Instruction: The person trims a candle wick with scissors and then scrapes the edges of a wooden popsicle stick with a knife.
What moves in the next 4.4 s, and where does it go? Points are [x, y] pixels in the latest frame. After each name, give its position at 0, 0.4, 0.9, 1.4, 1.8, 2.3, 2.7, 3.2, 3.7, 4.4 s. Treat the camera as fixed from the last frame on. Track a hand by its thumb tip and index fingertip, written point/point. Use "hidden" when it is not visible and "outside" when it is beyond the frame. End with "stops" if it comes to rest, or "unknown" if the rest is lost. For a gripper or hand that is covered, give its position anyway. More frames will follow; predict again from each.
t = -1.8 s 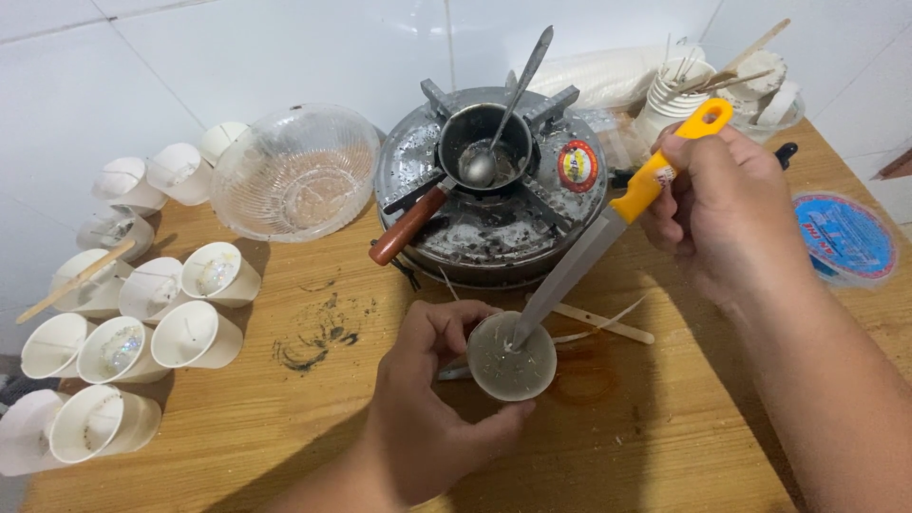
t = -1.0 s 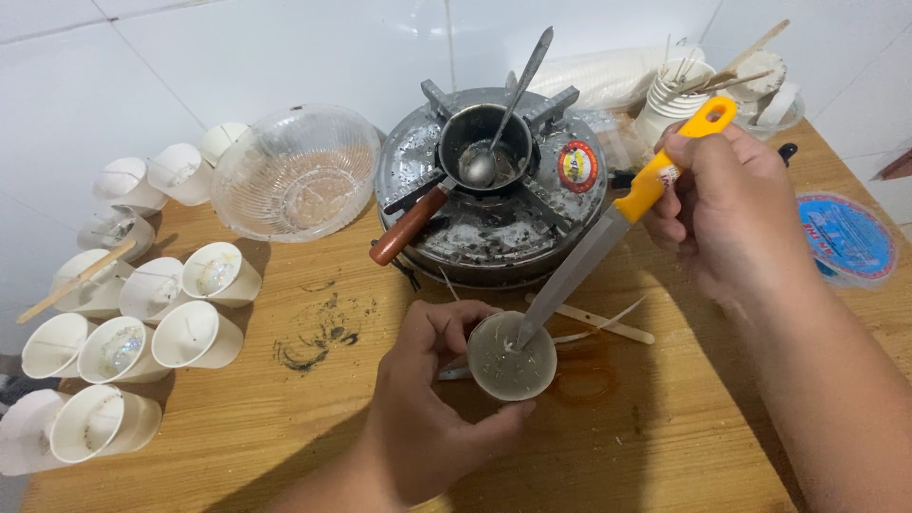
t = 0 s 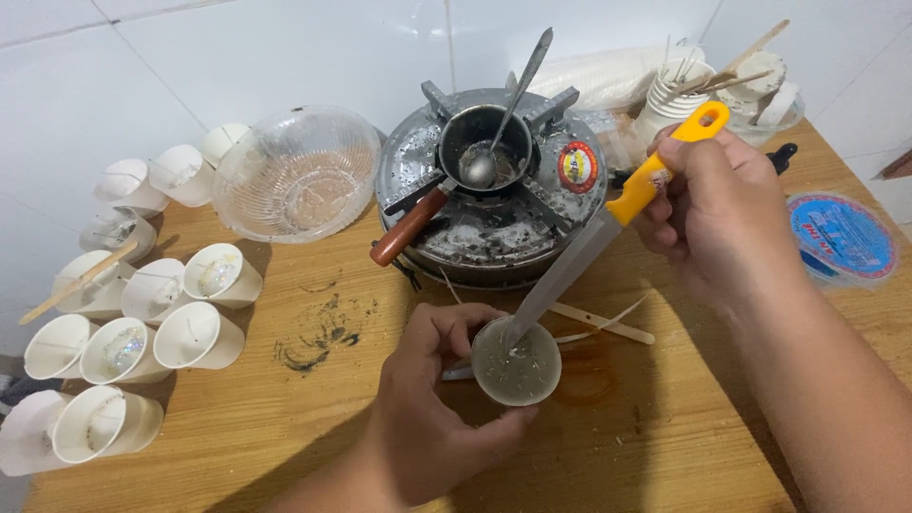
yellow-handled knife: [613, 217] [616, 213] [623, 210] [618, 213] [622, 209] [744, 187] [711, 220] [554, 338] [560, 307] [565, 299]
translucent cup of gray wax: [516, 361] [515, 360] [514, 360] [515, 361] [515, 360] [493, 353] [410, 303] [352, 289] [371, 295] [366, 296]
left hand: [532, 407]/[468, 361] [533, 406]/[467, 361] [530, 410]/[465, 364] [531, 412]/[466, 363] [533, 411]/[464, 360] [510, 398]/[430, 358] [423, 334]/[340, 292] [321, 315]/[295, 252] [408, 340]/[283, 290] [417, 336]/[285, 287]
right hand: [665, 146]/[666, 163] [669, 142]/[675, 158] [675, 135]/[683, 160] [674, 145]/[674, 149] [675, 137]/[677, 156] [808, 93]/[787, 111] [746, 259]/[700, 199] [528, 386]/[525, 356] [522, 339]/[523, 318] [520, 349]/[524, 329]

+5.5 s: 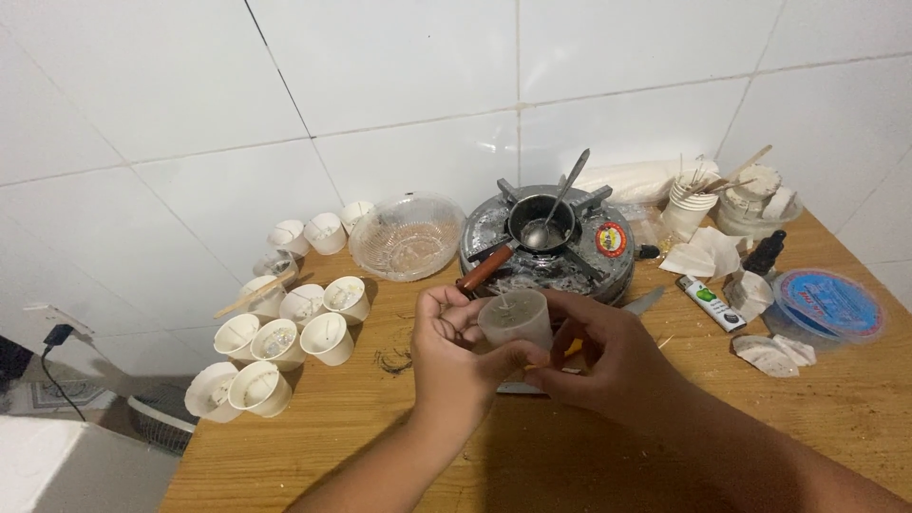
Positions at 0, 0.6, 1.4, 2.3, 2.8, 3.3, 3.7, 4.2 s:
translucent cup of gray wax: [516, 322] [544, 314] [473, 311] [450, 353] [546, 402] [550, 403] [539, 391] [541, 391]
orange-handled scissors: [556, 389] [556, 389] [556, 389] [556, 389] [556, 389] [598, 402] [644, 400] [644, 400]
left hand: [541, 349]/[465, 308] [528, 342]/[469, 311] [497, 340]/[458, 282] [456, 389]/[442, 325] [549, 443]/[536, 369] [553, 445]/[547, 382] [541, 431]/[536, 366] [537, 433]/[536, 364]
right hand: [527, 374]/[518, 301] [577, 333]/[536, 306] [574, 341]/[532, 288] [615, 373]/[607, 365] [602, 391]/[620, 372] [621, 415]/[593, 387] [670, 410]/[675, 391] [652, 367]/[646, 351]

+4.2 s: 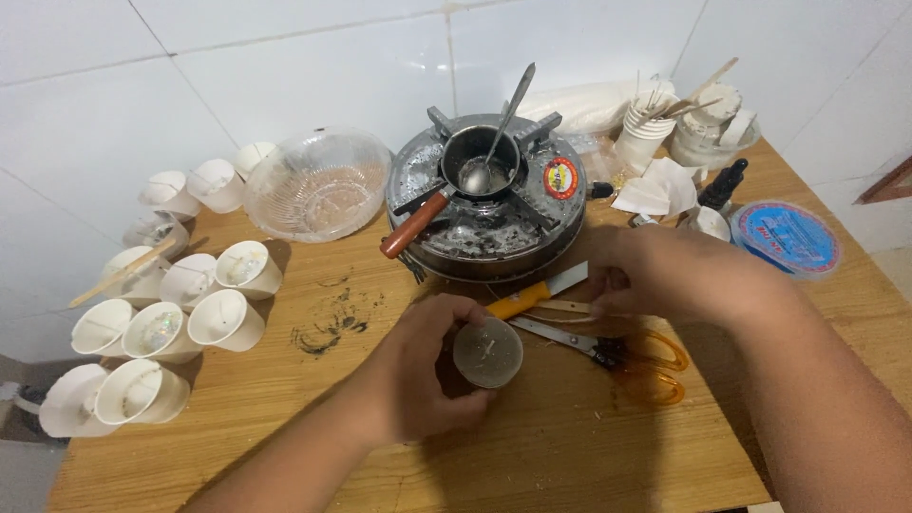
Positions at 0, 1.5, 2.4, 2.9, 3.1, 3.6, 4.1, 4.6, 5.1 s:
popsicle stick with hole: [573, 306] [573, 270] [505, 339] [499, 341] [499, 340] [499, 341] [497, 343] stops
left hand: [485, 397]/[482, 322] [492, 362]/[472, 300] [468, 355]/[464, 343] [465, 357]/[456, 350] [464, 354]/[455, 349] [464, 355]/[455, 350] [466, 356]/[451, 353] [459, 357]/[437, 362] [457, 355]/[438, 363]
right hand: [604, 312]/[598, 295] [597, 285]/[593, 288] [543, 346]/[543, 332] [534, 349]/[539, 339] [532, 349]/[541, 340] [533, 350]/[542, 342] [530, 349]/[539, 344] [537, 349]/[538, 339] [539, 346]/[541, 343]

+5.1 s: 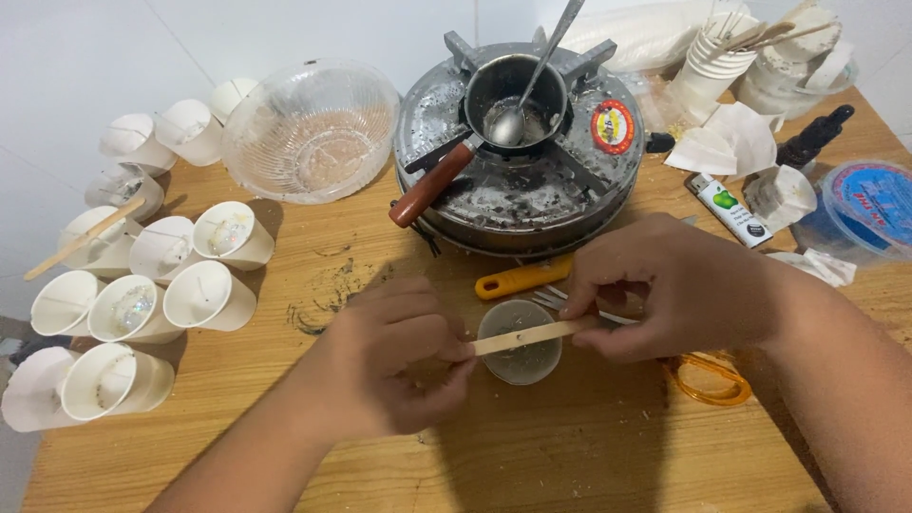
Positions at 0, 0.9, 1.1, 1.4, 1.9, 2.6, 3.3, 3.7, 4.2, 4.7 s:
left hand: [477, 352]/[454, 362] [474, 354]/[458, 360] [475, 352]/[459, 358] [475, 354]/[459, 356] [474, 353]/[458, 360] [479, 358]/[463, 358] [476, 362]/[475, 354] [475, 365]/[482, 340] [526, 421]/[510, 277] [549, 415]/[531, 275]
right hand: [574, 336]/[577, 333] [574, 343]/[576, 337] [575, 343]/[578, 336] [574, 345]/[575, 336] [574, 346]/[579, 336] [577, 348]/[576, 332] [577, 346]/[577, 335] [576, 348]/[575, 338] [581, 351]/[566, 321] [599, 340]/[573, 309]

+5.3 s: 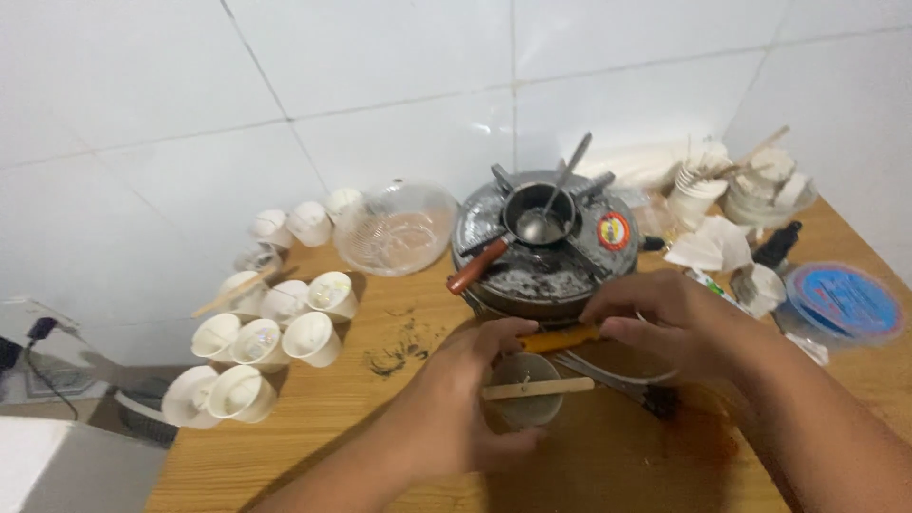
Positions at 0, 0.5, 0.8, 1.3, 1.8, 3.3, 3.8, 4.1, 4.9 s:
translucent cup of gray wax: [523, 392] [362, 253] [311, 212] [312, 224] [314, 237] [315, 248] stops
popsicle stick with hole: [527, 389] [365, 245] [314, 194] [310, 211] [319, 224] [306, 243] stops
left hand: [537, 439]/[532, 327] [379, 280]/[360, 196] [323, 221]/[303, 166] [307, 239]/[299, 189] [320, 250]/[311, 204] [286, 280]/[262, 227] [464, 336]/[443, 289] [466, 273]/[445, 255] [270, 293]/[245, 263]
right hand: [603, 324]/[587, 326] [587, 355]/[588, 312] [567, 384]/[557, 342] [576, 372]/[566, 331] [576, 376]/[547, 332] [576, 383]/[575, 352] [571, 363]/[565, 331] [608, 294]/[622, 295] [586, 332]/[590, 326]

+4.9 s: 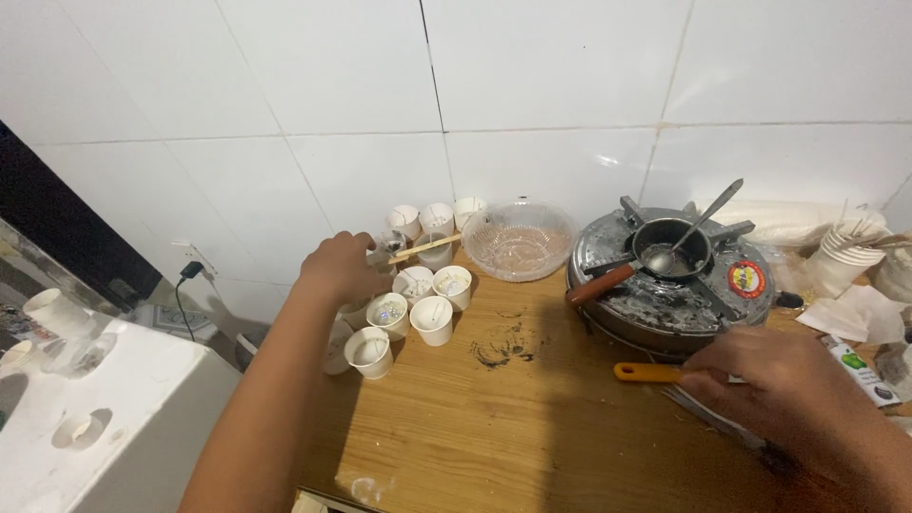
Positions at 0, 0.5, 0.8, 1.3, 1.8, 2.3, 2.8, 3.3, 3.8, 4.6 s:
white paper cup with wick: [363, 281] [367, 269] [367, 244] [585, 307] [664, 386] [655, 377] [658, 363] [652, 393] [655, 406] [650, 401]
waxy wooden popsicle stick: [380, 260] [372, 258] [366, 233] [598, 302] [670, 378] [656, 370] [653, 357] [673, 372] [674, 384] [722, 354]
left hand: [391, 280]/[372, 250] [388, 280]/[371, 248] [367, 250]/[357, 215] [561, 354]/[574, 264] [640, 441]/[661, 346] [645, 429]/[634, 329] [669, 430]/[635, 310] [668, 443]/[663, 344] [681, 461]/[675, 355] [676, 459]/[677, 368]
right hand: [687, 381]/[692, 377] [642, 385]/[654, 379] [645, 382]/[659, 376] [639, 377]/[650, 361] [691, 391]/[687, 377] [685, 399]/[721, 426] [692, 377]/[709, 415] [674, 410]/[667, 370] [657, 408]/[664, 407] [695, 394]/[681, 362]

